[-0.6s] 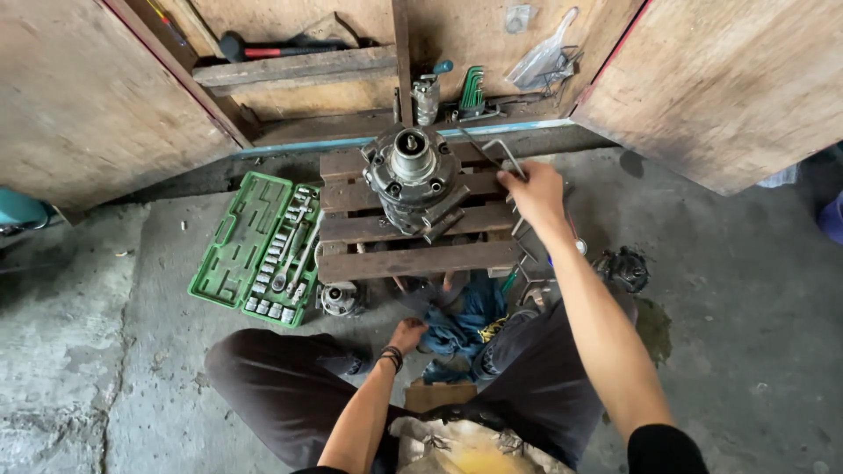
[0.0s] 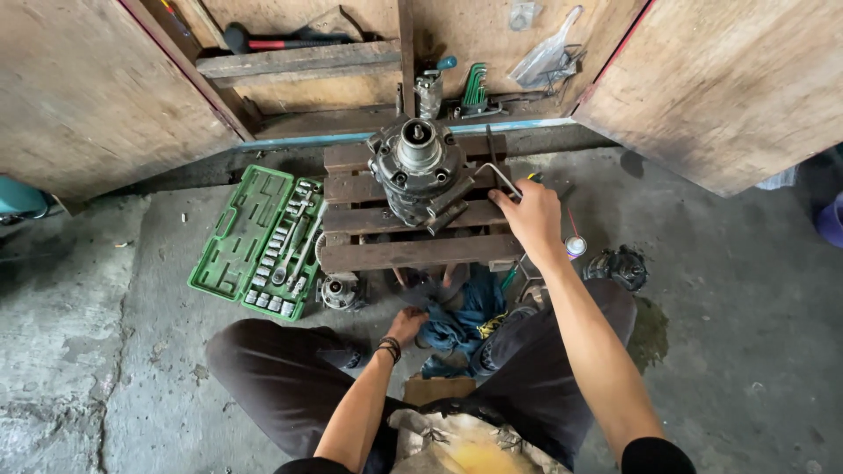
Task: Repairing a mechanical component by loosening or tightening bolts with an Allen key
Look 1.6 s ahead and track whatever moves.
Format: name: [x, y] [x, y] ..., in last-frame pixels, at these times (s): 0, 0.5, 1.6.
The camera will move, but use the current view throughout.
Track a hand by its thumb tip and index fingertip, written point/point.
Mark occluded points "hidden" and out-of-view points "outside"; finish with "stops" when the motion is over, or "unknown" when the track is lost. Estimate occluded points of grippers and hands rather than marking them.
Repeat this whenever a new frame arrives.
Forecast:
large silver Allen key: [502, 176] [505, 175] [490, 152]
left hand: [432, 313]/[429, 313] [435, 318]/[432, 315] [405, 210]/[396, 110]
right hand: [491, 195]/[518, 211] [494, 193]/[519, 211] [429, 210]/[475, 187]

